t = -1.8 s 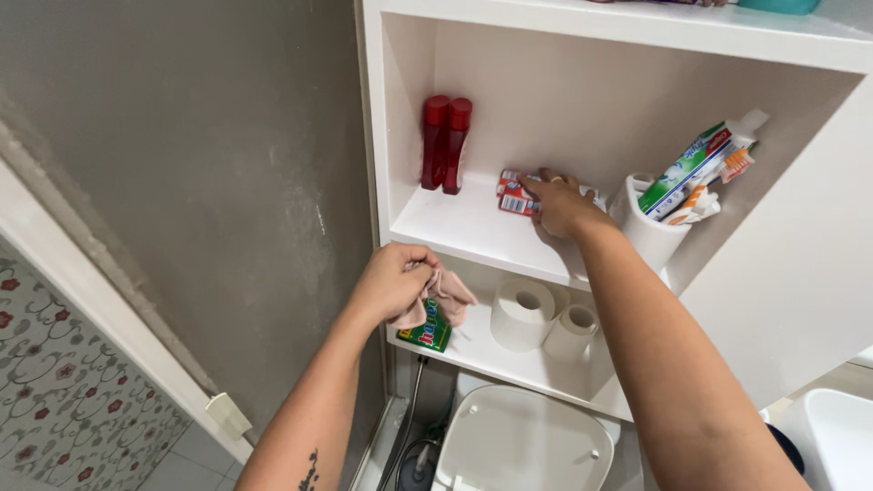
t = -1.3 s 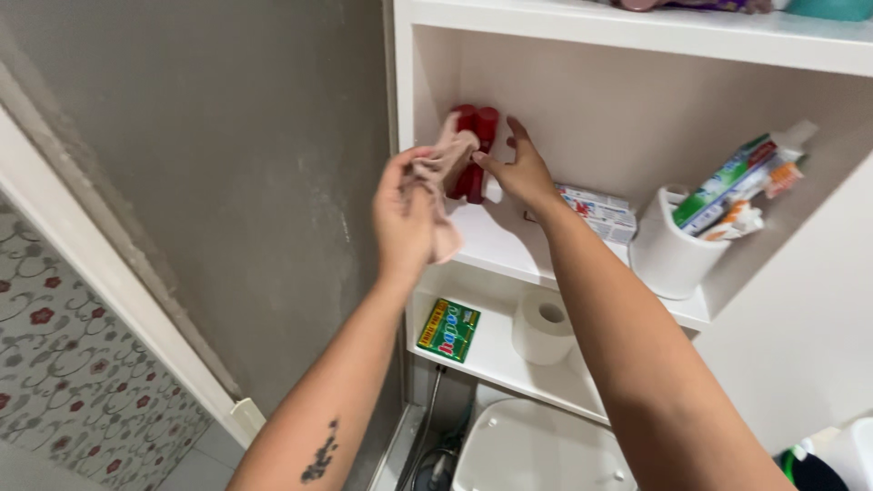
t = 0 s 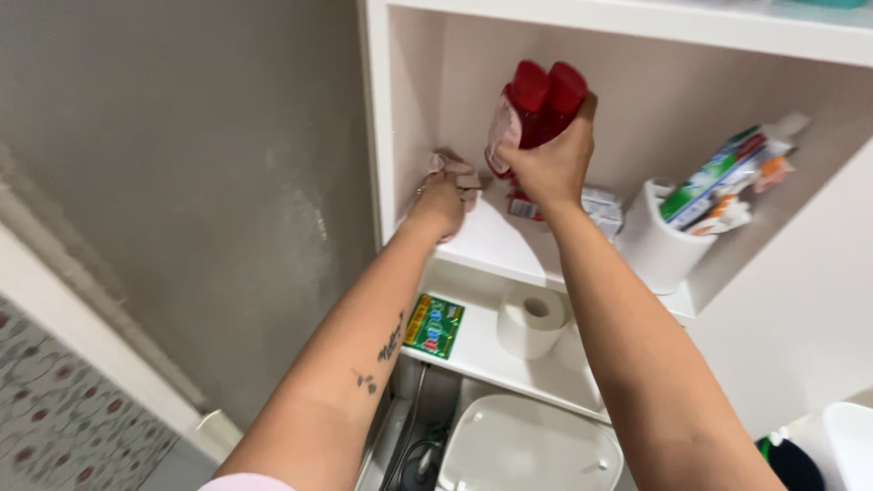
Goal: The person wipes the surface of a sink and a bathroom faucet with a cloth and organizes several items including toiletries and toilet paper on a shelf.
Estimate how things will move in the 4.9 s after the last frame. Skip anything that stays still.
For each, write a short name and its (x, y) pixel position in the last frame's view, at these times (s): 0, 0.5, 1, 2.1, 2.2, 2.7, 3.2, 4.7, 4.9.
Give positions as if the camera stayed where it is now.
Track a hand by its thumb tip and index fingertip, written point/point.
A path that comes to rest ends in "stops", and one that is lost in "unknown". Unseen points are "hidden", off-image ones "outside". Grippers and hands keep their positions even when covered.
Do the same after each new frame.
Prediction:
pink cleaning cloth: (453, 180) (469, 214) (430, 260) (566, 219) (638, 209) outside (640, 262) outside outside
pair of red bottles: (535, 117) (522, 136) (476, 150) (500, 258) stops
left hand: (454, 199)/(452, 180) (446, 220)/(477, 205) (410, 258)/(415, 242) (581, 118)/(568, 125) (670, 142)/(640, 106) unknown
right hand: (502, 139)/(565, 86) (494, 157)/(552, 103) (448, 163)/(514, 130) (586, 176)/(596, 135) (650, 146)/(679, 94) unknown

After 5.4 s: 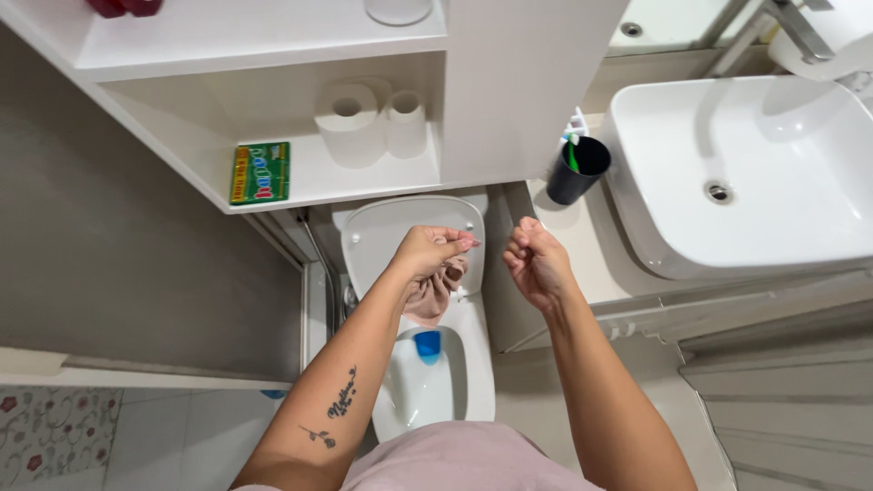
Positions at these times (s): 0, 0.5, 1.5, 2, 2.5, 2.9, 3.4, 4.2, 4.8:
pink cleaning cloth: (434, 292) (481, 287) (478, 279) (481, 280) (467, 279) (465, 264) (311, 118) hidden outside
pink hair ties: (473, 243) (519, 248) (516, 234) (537, 239) (510, 240) (511, 222) (404, 10) outside hidden
left hand: (469, 240)/(472, 241) (518, 244)/(520, 249) (513, 229)/(512, 241) (521, 233)/(518, 246) (507, 229)/(508, 241) (506, 214)/(506, 220) (375, 3)/(378, 9) unknown
right hand: (522, 223)/(524, 229) (537, 284)/(549, 264) (576, 288)/(584, 273) (558, 235)/(552, 235) (578, 304)/(582, 317) (535, 303)/(533, 255) (428, 6)/(412, 22) outside unknown

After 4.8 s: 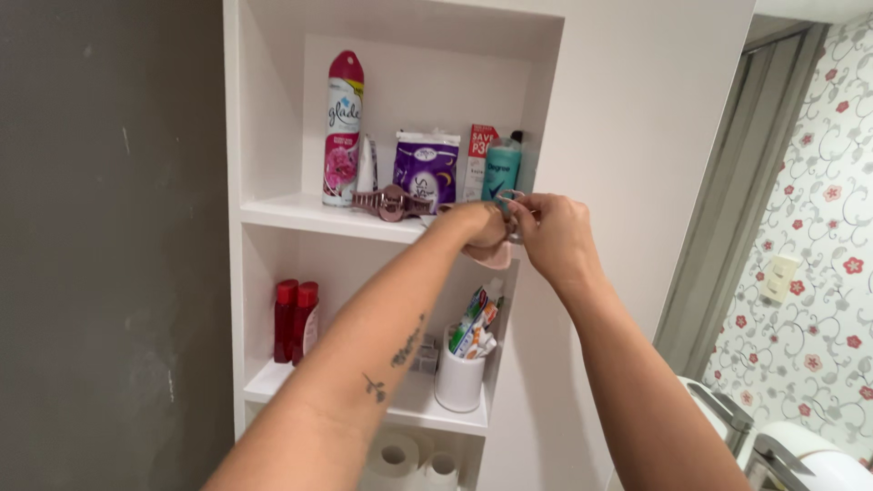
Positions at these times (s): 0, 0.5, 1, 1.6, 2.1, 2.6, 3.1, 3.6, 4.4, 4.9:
pink cleaning cloth: (491, 252) (453, 256) (292, 208) (299, 237) (290, 225) (279, 213) (407, 238) (396, 200) (375, 183) (400, 161)
pink hair ties: (509, 198) (466, 200) (340, 203) (339, 210) (343, 203) (369, 215) (451, 224) (440, 224) (418, 225) (418, 225)
Glade air freshener can: (342, 130) (342, 130) (342, 130) (342, 130) (342, 130) (342, 130) (342, 130) (342, 130) (304, 140) (289, 142)
left hand: (499, 238)/(499, 244) (477, 246)/(469, 245) (305, 197)/(303, 193) (305, 243)/(304, 240) (310, 229)/(309, 226) (308, 239)/(309, 233) (385, 244)/(401, 235) (406, 162)/(398, 157) (326, 181)/(297, 153) (325, 188)/(281, 138)
right hand: (516, 203)/(518, 199) (470, 202)/(475, 202) (352, 209)/(357, 206) (352, 215)/(359, 213) (358, 211)/(365, 208) (389, 208)/(388, 203) (462, 220)/(461, 206) (395, 192)/(399, 161) (381, 189)/(384, 148) (401, 172)/(414, 133)

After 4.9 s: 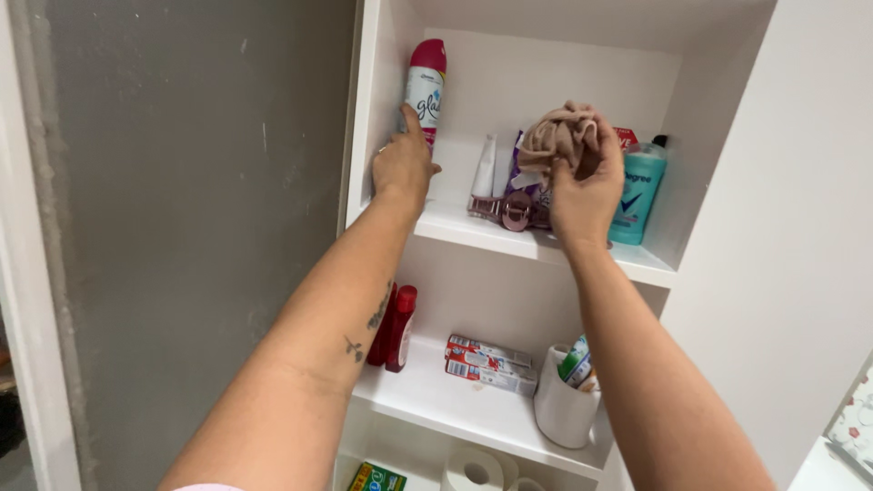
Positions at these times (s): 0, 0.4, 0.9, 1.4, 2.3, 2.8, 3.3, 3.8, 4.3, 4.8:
pink cleaning cloth: (557, 142) (495, 137) (448, 200) (444, 198) (384, 206) (363, 211) (366, 223) (478, 215) (465, 210) (472, 211)
Glade air freshener can: (423, 112) (401, 118) stops
small white tube: (484, 169) (482, 162) (478, 153) (475, 145) (420, 146) (378, 152) (381, 155) (417, 154) stops
purple sanitary pad pack: (524, 170) (524, 170) (524, 170) (524, 170) (524, 170) (524, 170) (524, 170) (544, 173) (546, 175) (547, 185)
left hand: (442, 167)/(398, 104) (502, 136)/(495, 89) (430, 205)/(440, 189) (434, 215)/(446, 203) (430, 160)/(391, 128) (376, 162)/(368, 147) (378, 170)/(373, 165) (516, 193)/(521, 166) (471, 168)/(465, 155) (472, 181)/(461, 169)
right hand: (555, 157)/(584, 106) (498, 145)/(507, 101) (474, 172)/(472, 161) (472, 163)/(463, 138) (421, 162)/(447, 127) (384, 187)/(389, 164) (385, 190)/(401, 163) (548, 163)/(549, 142) (547, 186)/(558, 150) (544, 205)/(544, 164)

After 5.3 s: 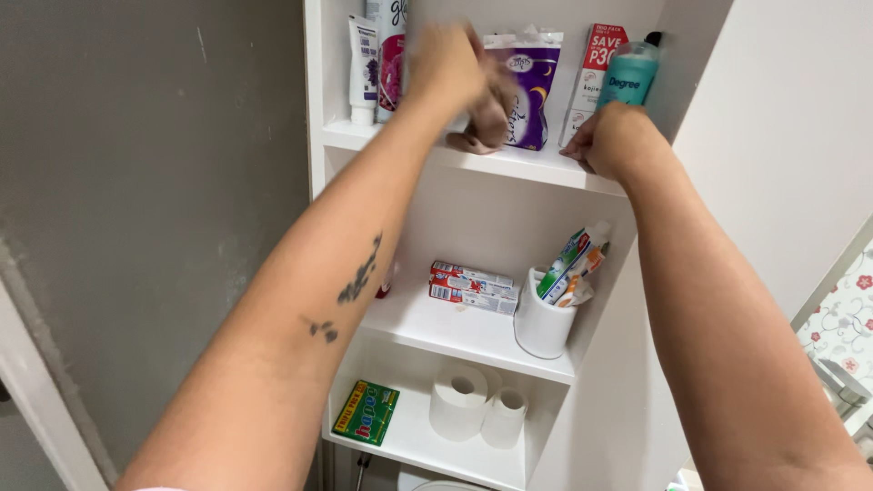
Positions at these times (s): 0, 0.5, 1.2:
pink cleaning cloth: (486, 116) (607, 156) (484, 379)
pink hair ties: (573, 153) (616, 90) hidden
left hand: (494, 61)/(473, 58) (592, 160)/(609, 156) (480, 360)/(481, 355)
right hand: (590, 154)/(577, 147) (626, 99)/(613, 86) (590, 224)/(592, 200)

